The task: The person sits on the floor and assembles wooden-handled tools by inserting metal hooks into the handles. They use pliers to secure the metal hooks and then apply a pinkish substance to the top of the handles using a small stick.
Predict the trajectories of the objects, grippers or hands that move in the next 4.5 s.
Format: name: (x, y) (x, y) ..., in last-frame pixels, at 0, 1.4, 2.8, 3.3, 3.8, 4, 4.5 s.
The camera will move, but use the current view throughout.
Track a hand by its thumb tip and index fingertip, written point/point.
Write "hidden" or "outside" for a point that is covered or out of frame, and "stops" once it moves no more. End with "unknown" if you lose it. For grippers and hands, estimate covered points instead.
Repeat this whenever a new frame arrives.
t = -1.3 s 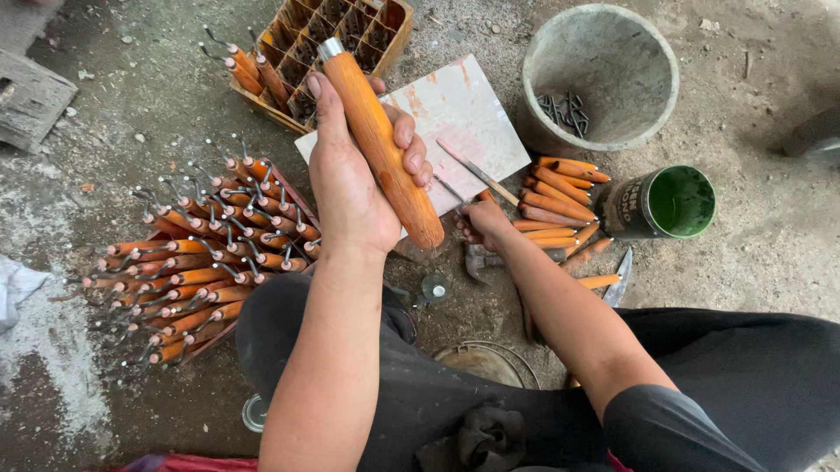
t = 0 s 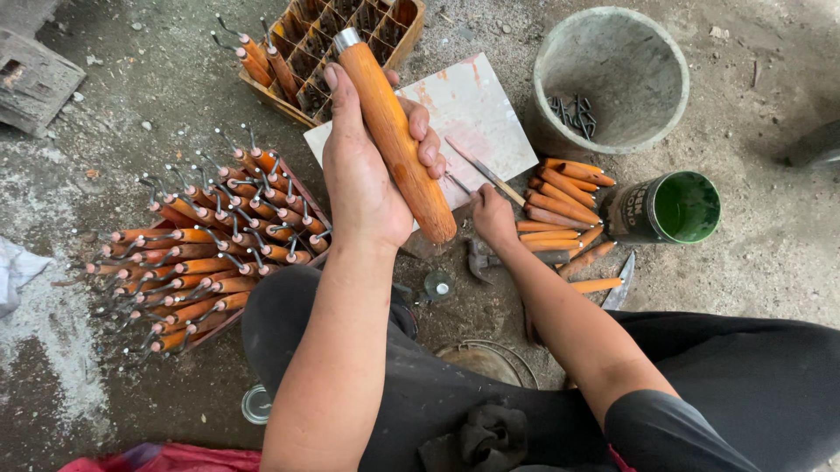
orange wooden handle with metal ferrule: (395, 139) (417, 126) (512, 160) (540, 174) (538, 197) (539, 200) (541, 209)
bent metal hook rod: (462, 186) (475, 173) (618, 170) (615, 178) (627, 188) (604, 197) (597, 208)
left hand: (318, 76)/(390, 84) (385, 76)/(397, 72) (526, 180)/(518, 143) (553, 195)/(550, 156) (539, 218)/(543, 178) (539, 221)/(547, 182) (542, 226)/(551, 189)
right hand: (474, 193)/(479, 197) (480, 196)/(485, 202) (641, 189)/(643, 223) (632, 197)/(636, 227) (638, 221)/(651, 218) (621, 231)/(631, 223) (603, 236)/(611, 222)

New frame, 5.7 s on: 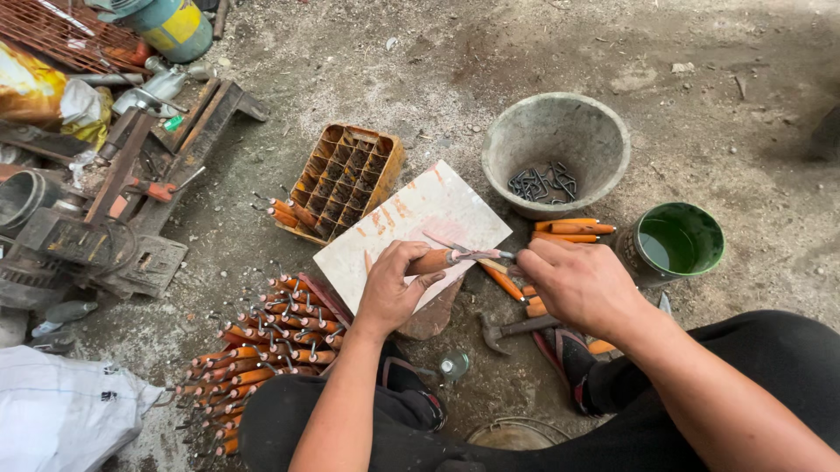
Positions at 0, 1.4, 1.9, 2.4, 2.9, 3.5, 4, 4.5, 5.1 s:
orange wooden handle with metal ferrule: (427, 262) (443, 273) (434, 272) (433, 257) (444, 256) (448, 258) (443, 257) (447, 258) (432, 254)
bent metal hook rod: (496, 254) (481, 272) (488, 264) (498, 257) (487, 236) (478, 243) (479, 250) (486, 244) (509, 226)
left hand: (445, 276)/(426, 252) (442, 288)/(441, 261) (438, 285)/(435, 258) (440, 272)/(433, 244) (465, 270)/(451, 242) (467, 270)/(453, 242) (463, 268)/(447, 244) (465, 272)/(447, 227) (444, 265)/(437, 229)
right hand: (531, 275)/(538, 270) (502, 290)/(502, 279) (521, 282)/(518, 273) (537, 275)/(544, 271) (507, 254)/(504, 278) (497, 258)/(493, 282) (499, 270)/(497, 291) (508, 262)/(506, 288) (529, 251)/(526, 266)

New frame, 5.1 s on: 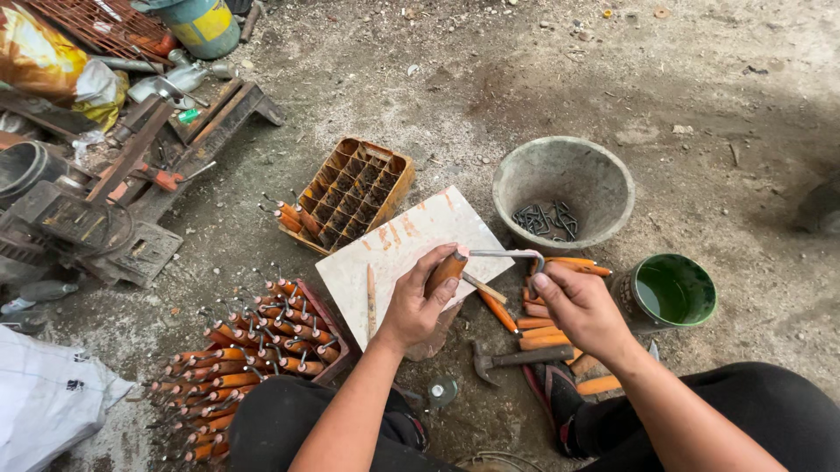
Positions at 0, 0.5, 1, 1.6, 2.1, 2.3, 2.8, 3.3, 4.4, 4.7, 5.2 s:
orange wooden handle with metal ferrule: (445, 273) (451, 289) (463, 308) (465, 301) (458, 302) (457, 301) (460, 303) (452, 311) (368, 285) (361, 268) (344, 261)
bent metal hook rod: (522, 254) (524, 269) (501, 304) (500, 295) (496, 296) (492, 296) (493, 300) (504, 299) (485, 267) (457, 295) (445, 303)
left hand: (455, 284)/(453, 249) (457, 301)/(466, 268) (467, 323)/(469, 286) (470, 316)/(479, 286) (483, 306)/(479, 278) (476, 305)/(474, 278) (476, 310)/(475, 286) (467, 321)/(472, 303) (381, 282)/(367, 276) (378, 268)/(353, 263) (353, 253)/(347, 246)
right hand: (539, 281)/(534, 295) (548, 292)/(563, 291) (523, 326)/(524, 313) (509, 315)/(526, 312) (502, 314)/(521, 313) (501, 316)/(515, 311) (515, 321)/(523, 312) (550, 316)/(537, 298) (503, 282)/(503, 290) (468, 306)/(470, 318) (455, 314)/(457, 326)

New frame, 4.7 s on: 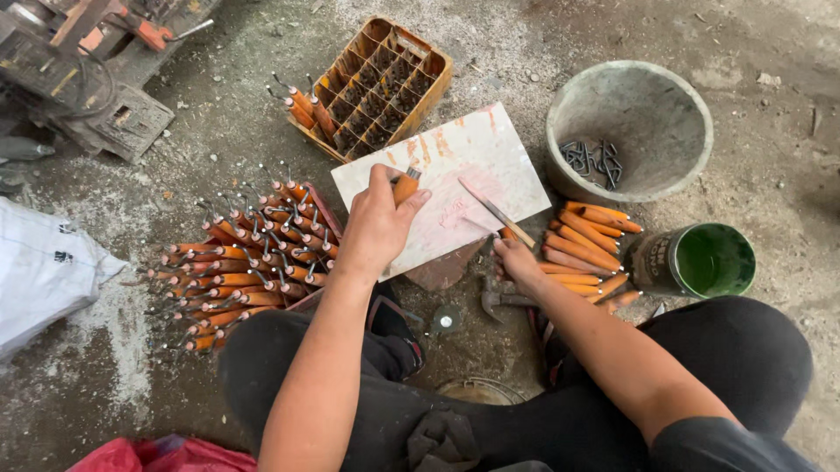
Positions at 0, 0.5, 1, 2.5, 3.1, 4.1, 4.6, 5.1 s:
orange wooden handle with metal ferrule: (404, 189) (390, 177) (404, 184) (485, 215) (495, 249) (497, 270) stops
bent metal hook rod: (486, 228) (468, 233) (471, 209) (563, 213) (558, 241) (540, 272) (551, 270) (561, 267)
left hand: (426, 193)/(395, 181) (405, 171)/(393, 159) (421, 190)/(399, 179) (503, 229)/(487, 203) (506, 269)/(507, 240) (508, 276)/(514, 270) (503, 281)/(515, 274) (504, 266)/(517, 267)
right hand: (495, 242)/(494, 255) (477, 246)/(477, 259) (491, 224)/(493, 245) (573, 242)/(578, 255) (592, 273)/(593, 264) (565, 292)/(570, 280) (583, 291)/(591, 282) (596, 286)/(607, 283)

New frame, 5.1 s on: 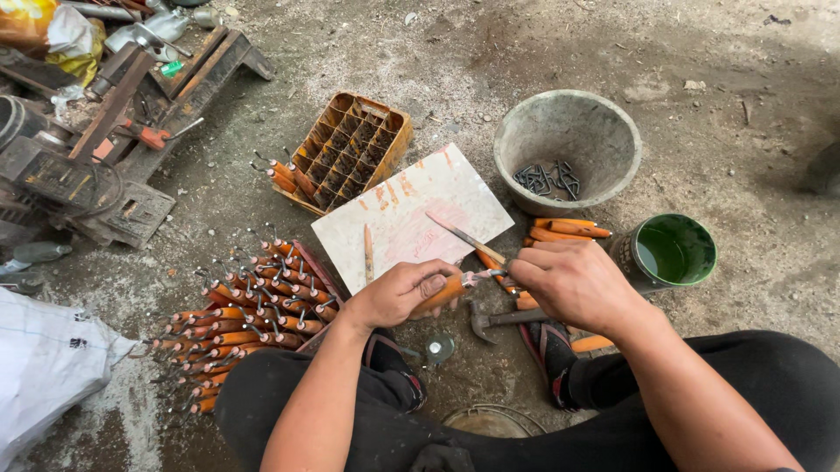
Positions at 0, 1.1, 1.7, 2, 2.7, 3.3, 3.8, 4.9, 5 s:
orange wooden handle with metal ferrule: (441, 291) (442, 283) (441, 289) (440, 291) (442, 296) (444, 284) (441, 275) (414, 257) (413, 257)
bent metal hook rod: (492, 273) (476, 277) (484, 278) (485, 279) (490, 280) (494, 267) (492, 255) (499, 232) (495, 233)
left hand: (446, 282)/(462, 282) (446, 283)/(456, 274) (458, 311)/(457, 270) (452, 308)/(462, 273) (442, 313)/(456, 278) (446, 292)/(460, 267) (455, 294)/(455, 256) (430, 273)/(422, 242) (429, 272)/(420, 241)
right hand: (525, 284)/(532, 279) (499, 294)/(502, 287) (518, 295)/(501, 279) (518, 298)/(514, 284) (525, 291)/(520, 282) (528, 281)/(530, 273) (515, 274)/(534, 271) (522, 248)/(522, 270) (517, 249)/(515, 271)

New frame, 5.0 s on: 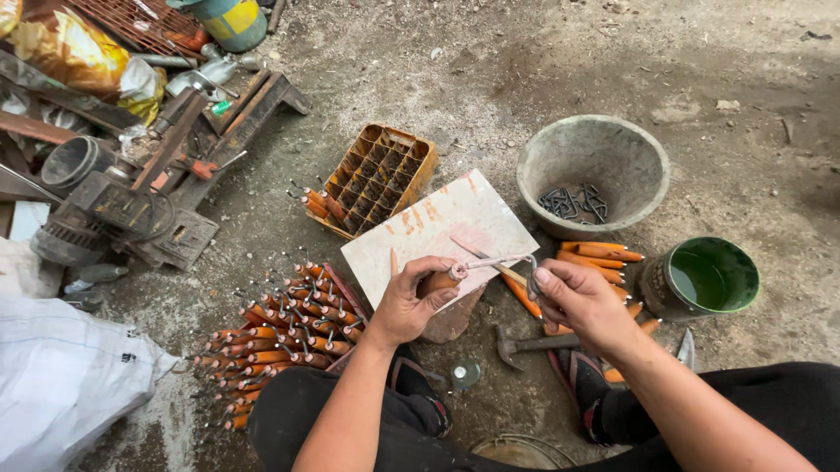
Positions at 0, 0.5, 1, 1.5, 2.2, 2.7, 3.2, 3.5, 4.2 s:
orange wooden handle with metal ferrule: (438, 281) (433, 279) (436, 278) (435, 276) (442, 276) (443, 285) (456, 297) (461, 302) (454, 310)
bent metal hook rod: (518, 258) (514, 261) (515, 258) (496, 269) (494, 265) (517, 267) (508, 282) (503, 290) (485, 302)
left hand: (454, 296)/(445, 265) (453, 293)/(441, 263) (453, 290)/(442, 263) (454, 287)/(443, 260) (460, 287)/(448, 261) (456, 293)/(451, 267) (463, 310)/(468, 279) (470, 315)/(473, 285) (465, 324)/(468, 292)
right hand: (541, 274)/(539, 296) (529, 284)/(540, 300) (538, 277)/(535, 299) (519, 288)/(516, 311) (515, 287)/(508, 308) (531, 291)/(545, 297) (526, 306)/(543, 303) (516, 315)/(535, 311) (497, 324)/(513, 316)

